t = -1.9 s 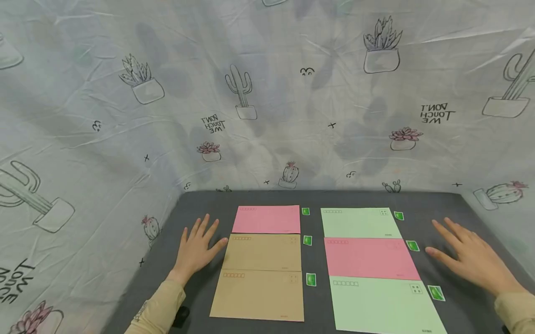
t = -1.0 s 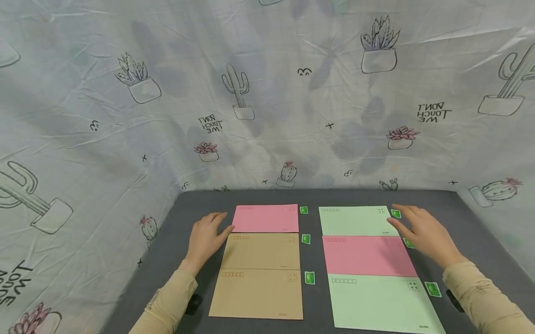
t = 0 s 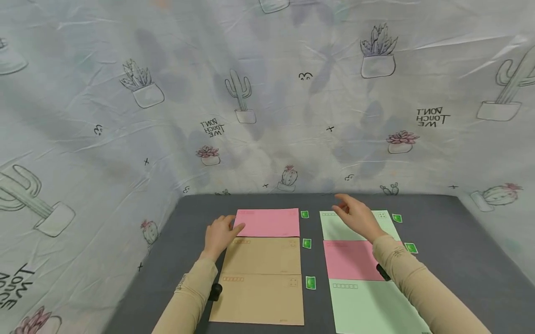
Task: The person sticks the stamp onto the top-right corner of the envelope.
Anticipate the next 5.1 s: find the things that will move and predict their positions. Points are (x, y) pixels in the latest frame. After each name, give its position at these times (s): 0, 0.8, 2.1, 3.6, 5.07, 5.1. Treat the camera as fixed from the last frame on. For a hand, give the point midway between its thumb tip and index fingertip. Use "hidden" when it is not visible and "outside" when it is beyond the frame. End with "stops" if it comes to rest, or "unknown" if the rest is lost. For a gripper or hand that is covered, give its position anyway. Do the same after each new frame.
green postage stamp: (305, 214) (305, 214) (305, 215) (294, 205) (289, 208) (289, 208)
right hand: (332, 204) (312, 210) (305, 214) (296, 203) (292, 206) (291, 206)

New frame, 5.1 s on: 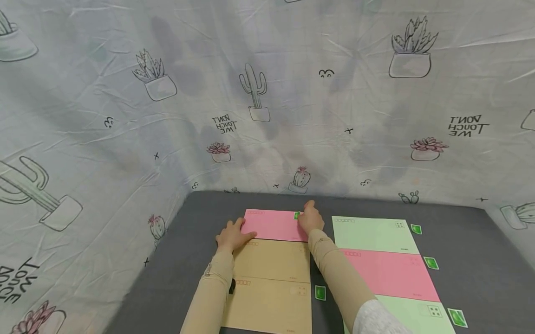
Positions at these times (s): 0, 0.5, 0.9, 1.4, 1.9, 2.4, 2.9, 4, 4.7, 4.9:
left hand: (246, 227) (246, 227) (244, 226) (243, 225) (246, 219) (290, 218) (318, 224) (335, 230) (341, 236) (341, 237)
right hand: (301, 213) (297, 218) (296, 216) (298, 212) (313, 202) (342, 201) (391, 206) (420, 228) stops

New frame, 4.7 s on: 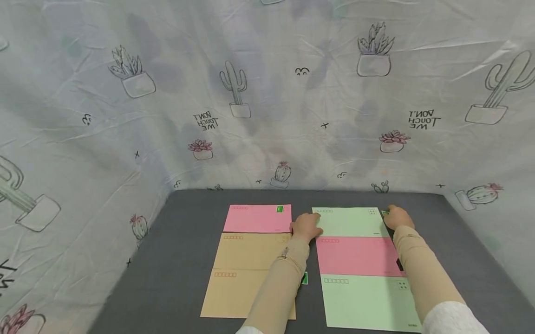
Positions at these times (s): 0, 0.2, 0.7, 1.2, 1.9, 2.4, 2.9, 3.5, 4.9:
green postage stamp: (385, 213) (385, 213) (384, 213) (387, 213) (386, 209) (373, 207) (368, 210) (367, 210) hidden
right hand: (390, 213) (389, 214) (388, 215) (391, 216) (389, 208) (381, 203) (376, 205) (373, 206) (364, 198)

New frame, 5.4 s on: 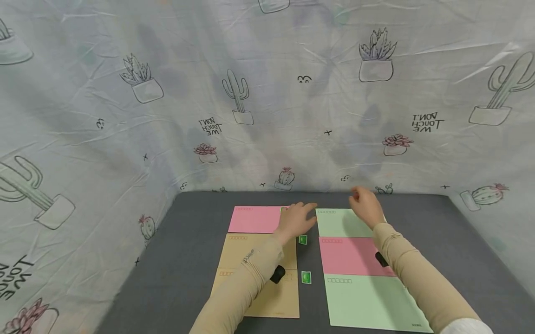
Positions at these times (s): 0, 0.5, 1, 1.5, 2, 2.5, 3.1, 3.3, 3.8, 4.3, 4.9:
green postage stamp: (303, 239) (303, 239) (303, 239) (303, 239) (303, 239) (305, 242) (303, 240) (296, 240) (286, 241) stops
left hand: (315, 212) (289, 215) (261, 232) (241, 244) (233, 249) (227, 252) stops
right hand: (350, 194) (323, 205) (305, 222) (303, 236) (301, 241) (302, 243) (300, 240) (294, 239) (285, 237) (283, 239) (281, 243)

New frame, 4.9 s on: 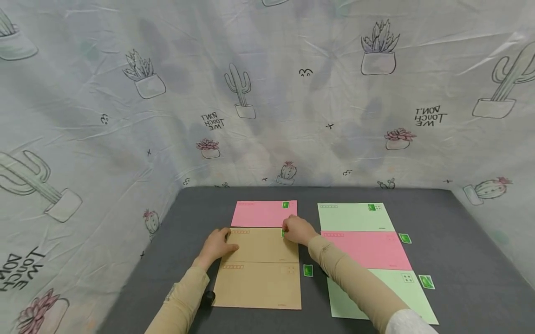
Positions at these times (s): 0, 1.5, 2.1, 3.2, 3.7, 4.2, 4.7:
green postage stamp: (405, 238) (405, 238) (405, 238) (404, 237) (406, 237) (391, 233) (386, 237)
left hand: (230, 240) (310, 225) (325, 244) (329, 251) stops
right hand: (283, 235) (346, 209) (389, 219) (409, 237) (412, 236) (396, 231) (392, 234)

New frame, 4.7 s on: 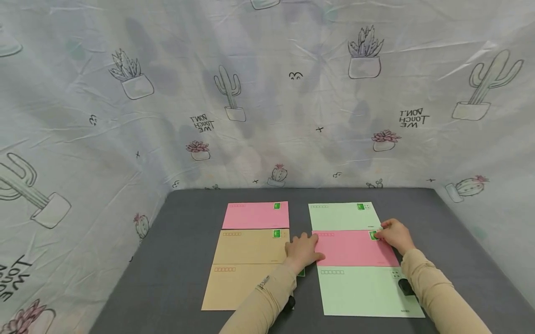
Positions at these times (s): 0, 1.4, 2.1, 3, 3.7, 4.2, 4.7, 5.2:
green postage stamp: (302, 272) (302, 272) (302, 272) (302, 272) (299, 271) (291, 273) (274, 271) (274, 269)
left hand: (320, 251) (318, 247) (291, 238) (231, 270) (218, 282) stops
right hand: (380, 232) (371, 235) (340, 225) (298, 267) (298, 272) (290, 272) (274, 272) (276, 270)

